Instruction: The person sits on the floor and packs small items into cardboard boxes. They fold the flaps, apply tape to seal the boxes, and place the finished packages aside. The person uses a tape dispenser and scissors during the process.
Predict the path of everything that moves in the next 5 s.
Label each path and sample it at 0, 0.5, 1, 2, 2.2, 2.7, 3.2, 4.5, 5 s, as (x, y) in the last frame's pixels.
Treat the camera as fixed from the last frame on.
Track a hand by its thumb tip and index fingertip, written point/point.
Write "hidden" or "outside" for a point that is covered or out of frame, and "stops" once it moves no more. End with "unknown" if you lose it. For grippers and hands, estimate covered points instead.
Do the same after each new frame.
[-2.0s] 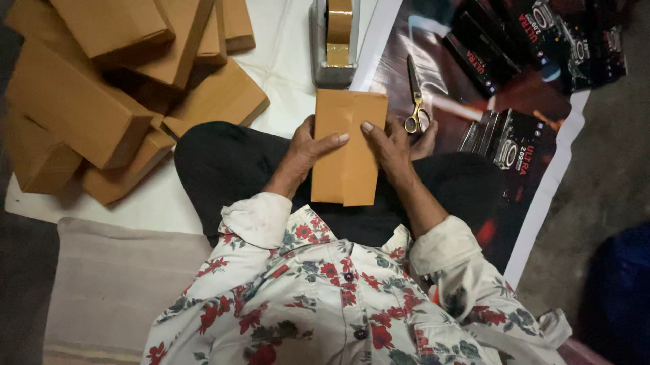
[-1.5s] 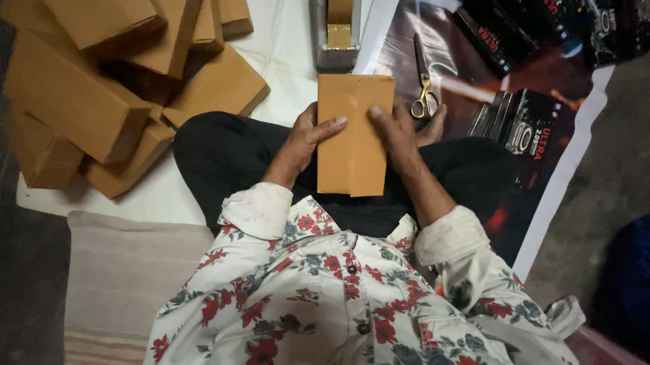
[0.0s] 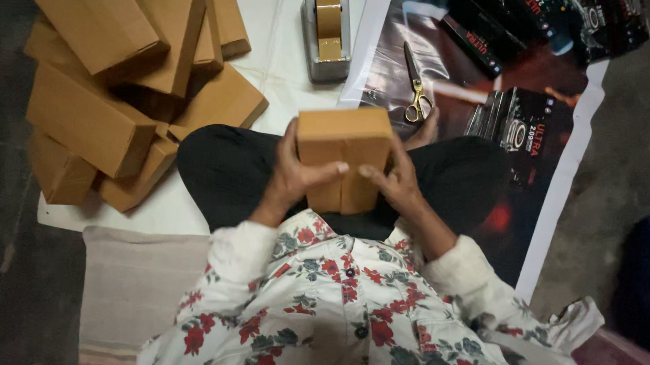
small brown cardboard box: (344, 157) (346, 163) (344, 157) (342, 115) (342, 115) (343, 113) (349, 104) (329, 100) (327, 98)
gray tape dispenser with brown tape: (328, 33) (328, 33) (328, 33) outside outside outside outside outside outside
left hand: (342, 169)/(322, 130) (342, 128)/(339, 120) (347, 117)/(342, 103) (349, 90)/(311, 54) (350, 89)/(312, 53) (350, 88)/(314, 55) (346, 73)/(319, 45) (333, 66)/(307, 33) (334, 65)/(314, 35)
right hand: (360, 168)/(369, 131) (366, 130)/(367, 136) (338, 51)/(336, 60) (330, 18)/(332, 23) (334, 15)/(333, 19) (330, 13)/(343, 23) (352, 16)/(352, 24) (351, 43)/(355, 50) (343, 42)/(346, 52)

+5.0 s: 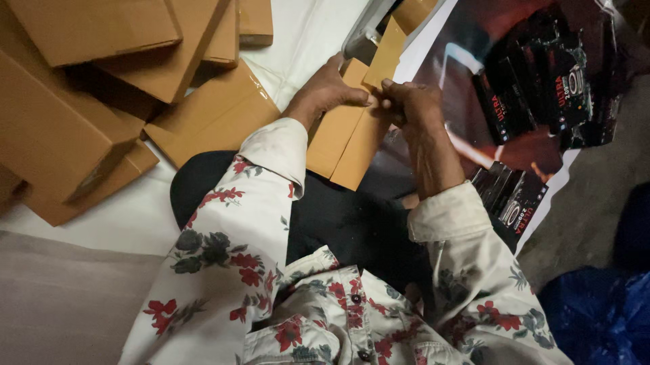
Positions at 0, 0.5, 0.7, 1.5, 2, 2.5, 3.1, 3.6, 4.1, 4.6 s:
small brown cardboard box: (348, 128) (349, 128) (348, 129) (346, 124) (352, 133) (354, 134) (391, 155) (385, 163) (376, 141) (378, 140)
gray tape dispenser with brown tape: (391, 22) (391, 22) (391, 22) (391, 22) (391, 22) (391, 22) (406, 23) outside outside outside
left hand: (369, 101)/(351, 58) (368, 101)/(344, 56) (367, 101)/(342, 56) (361, 99)/(335, 47) (366, 106)/(339, 56) (364, 102)/(354, 69) (363, 79)/(355, 48) (378, 51)/(378, 1) (389, 89)/(366, 63) (397, 121)/(370, 87)
right hand: (386, 81)/(385, 91) (385, 84)/(389, 93) (383, 85)/(386, 95) (372, 111)/(382, 123) (375, 77)/(370, 87) (374, 93)/(369, 85) (398, 105)/(390, 103) (395, 117)/(390, 114) (396, 112)/(405, 100) (397, 117)/(406, 96)

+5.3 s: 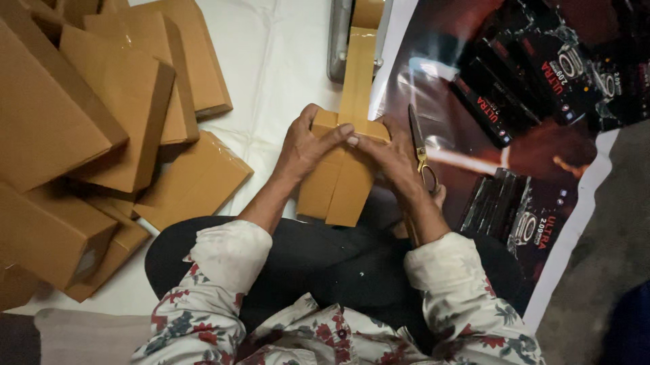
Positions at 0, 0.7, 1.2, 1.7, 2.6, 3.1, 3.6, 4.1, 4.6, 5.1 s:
small brown cardboard box: (342, 168) (342, 166) (344, 170) (347, 168) (350, 166) (350, 165) (347, 162) (352, 158) (362, 182) (354, 184)
gray tape dispenser with brown tape: (356, 30) (356, 30) (356, 30) (356, 30) (356, 30) (356, 30) (356, 30) (356, 30) (356, 30) outside
left hand: (349, 130)/(327, 128) (353, 154)/(328, 125) (358, 167)/(330, 132) (363, 167)/(335, 131) (365, 168)/(336, 128) (364, 166)/(335, 128) (364, 166)/(335, 129) (364, 157)/(334, 125) (303, 98)/(356, 112) (299, 46)/(370, 62)
right hand: (350, 141)/(365, 126) (372, 120)/(361, 129) (350, 138)/(352, 138) (350, 118)/(357, 137) (371, 91)/(370, 123) (370, 108)/(362, 129) (355, 134)/(363, 136) (399, 112)/(378, 120) (369, 171)/(372, 141) (362, 185)/(368, 151)

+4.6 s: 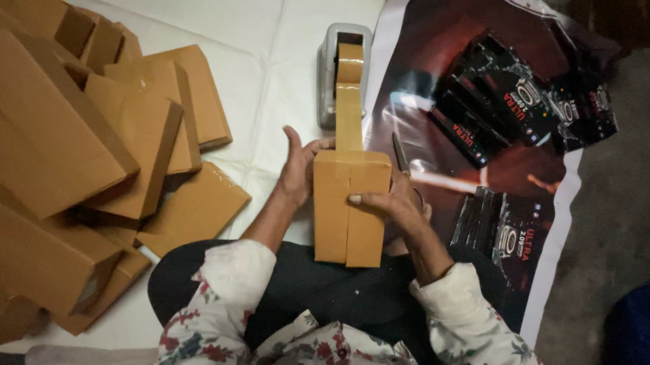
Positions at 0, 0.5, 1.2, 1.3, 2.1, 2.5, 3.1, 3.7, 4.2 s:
small brown cardboard box: (350, 208) (343, 211) (340, 173) (340, 177) (331, 170) (324, 185) (322, 180) (322, 181) (327, 179)
gray tape dispenser with brown tape: (345, 76) (344, 49) (315, 133) stops
left hand: (292, 133)/(342, 142) (288, 85)/(354, 96) (335, 196)/(326, 162) (332, 197)/(324, 163) (295, 181)/(303, 148) (316, 145)/(309, 138) (315, 147)/(310, 129) (319, 146)/(306, 132) (322, 148)/(311, 126)
right hand: (356, 198)/(358, 169) (351, 211)/(354, 179) (343, 200)/(353, 162) (351, 199)/(354, 164) (352, 172)/(347, 154) (343, 189)/(348, 151) (339, 184)/(344, 163) (335, 225)/(343, 186) (335, 233)/(348, 181)

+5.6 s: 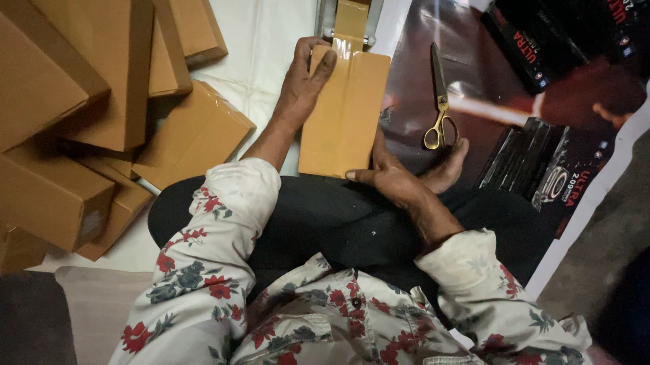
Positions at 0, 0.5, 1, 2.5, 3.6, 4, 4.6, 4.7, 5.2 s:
small brown cardboard box: (343, 113) (347, 112) (346, 115) (347, 118) (349, 112) (351, 115) (349, 119) (351, 118) (352, 126)
left hand: (331, 54)/(327, 48) (340, 56)/(330, 47) (334, 53)/(330, 48) (326, 52)/(328, 52) (323, 44)/(331, 48) (325, 45)/(330, 49) (324, 51)/(330, 54) (325, 51)/(331, 54) (295, 38)/(346, 62)
right hand: (349, 178)/(363, 119) (333, 173)/(381, 103) (344, 92)/(376, 73) (338, 74)/(363, 52) (326, 183)/(395, 105) (334, 140)/(395, 82) (357, 60)/(360, 63) (354, 75)/(351, 73) (354, 102)/(348, 100)

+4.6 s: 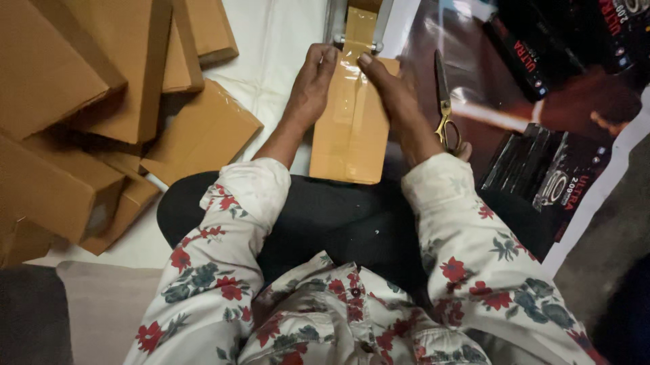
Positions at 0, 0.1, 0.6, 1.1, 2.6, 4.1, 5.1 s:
small brown cardboard box: (353, 119) (355, 118) (357, 125) (359, 124) (343, 114) (362, 128) (367, 100)
gray tape dispenser with brown tape: (356, 21) (356, 21) (356, 21) outside outside (357, 17) outside
left hand: (331, 51)/(337, 54) (333, 51)/(338, 54) (303, 37)/(351, 62) (343, 42)/(355, 36) (364, 106)/(338, 60) (287, 23)/(362, 56) (346, 59)/(351, 31)
right hand: (364, 61)/(366, 63) (360, 76)/(357, 74) (360, 102)/(354, 100) (358, 109)/(359, 90) (358, 56)/(372, 76) (364, 124)/(361, 103) (368, 112)/(376, 73)

